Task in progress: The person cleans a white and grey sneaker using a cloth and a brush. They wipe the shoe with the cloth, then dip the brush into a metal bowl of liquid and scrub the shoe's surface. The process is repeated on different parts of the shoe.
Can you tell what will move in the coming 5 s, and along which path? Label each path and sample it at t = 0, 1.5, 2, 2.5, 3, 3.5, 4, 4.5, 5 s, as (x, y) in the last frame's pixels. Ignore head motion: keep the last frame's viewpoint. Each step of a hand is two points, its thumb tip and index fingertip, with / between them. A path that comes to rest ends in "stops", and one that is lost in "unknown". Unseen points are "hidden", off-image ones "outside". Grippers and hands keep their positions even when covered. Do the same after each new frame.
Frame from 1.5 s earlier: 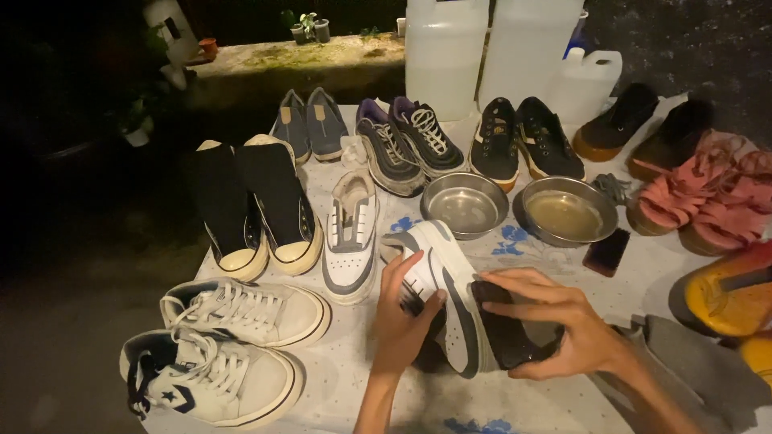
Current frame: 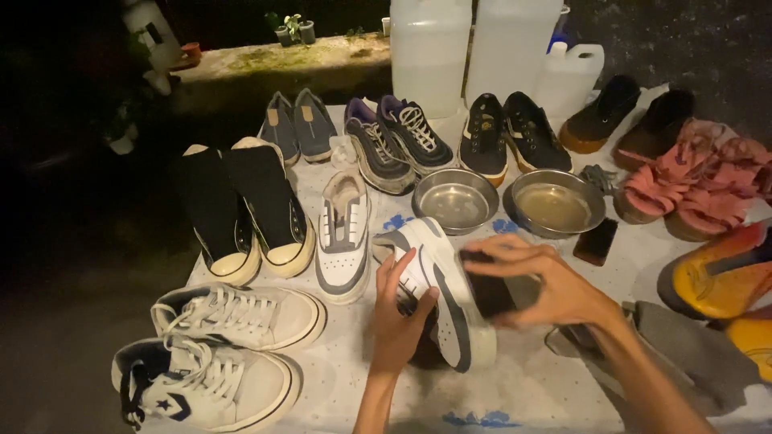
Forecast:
black scrubbing brush: (487, 286) (476, 295) (475, 326) (468, 286) (480, 310) (479, 303) (489, 293) (494, 321) (494, 308)
right hand: (492, 327)/(465, 267) (481, 344)/(449, 277) (480, 366)/(443, 301) (471, 333)/(440, 269) (486, 346)/(441, 293) (497, 347)/(445, 294) (488, 347)/(461, 276) (491, 366)/(465, 298) (490, 352)/(464, 286)

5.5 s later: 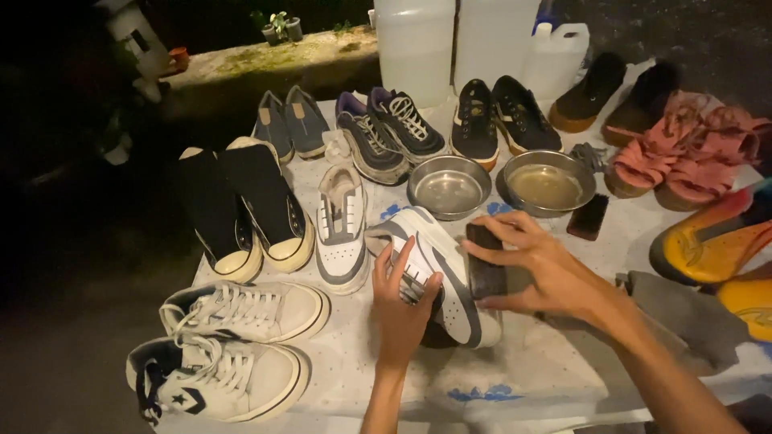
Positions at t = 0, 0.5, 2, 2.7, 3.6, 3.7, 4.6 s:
black scrubbing brush: (485, 264) (491, 286) (501, 303) (496, 285) (512, 286) (508, 310) (511, 302)
right hand: (483, 317)/(457, 250) (492, 326)/(460, 266) (505, 335)/(477, 278) (498, 337)/(474, 272) (500, 336)/(498, 280) (503, 343)/(491, 286) (504, 346)/(496, 277)

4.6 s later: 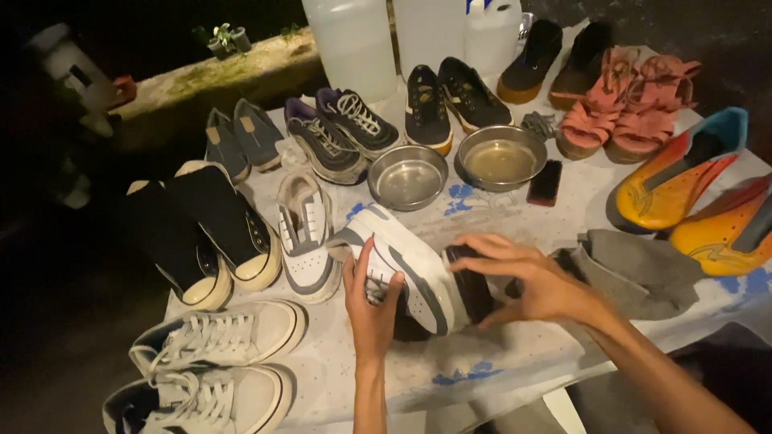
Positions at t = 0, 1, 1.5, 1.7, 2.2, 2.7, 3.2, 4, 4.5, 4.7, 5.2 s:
black scrubbing brush: (470, 285) (477, 293) (462, 269) (431, 245) (449, 259) (419, 253) (430, 263) (430, 275) (425, 272) (424, 275) (429, 266)
right hand: (472, 328)/(450, 264) (490, 334)/(443, 262) (481, 304)/(435, 247) (451, 277)/(413, 231) (461, 283)/(423, 241) (434, 287)/(392, 240) (450, 299)/(398, 259) (442, 303)/(394, 262) (438, 296)/(391, 257) (434, 295)/(391, 253) (440, 291)/(388, 244)

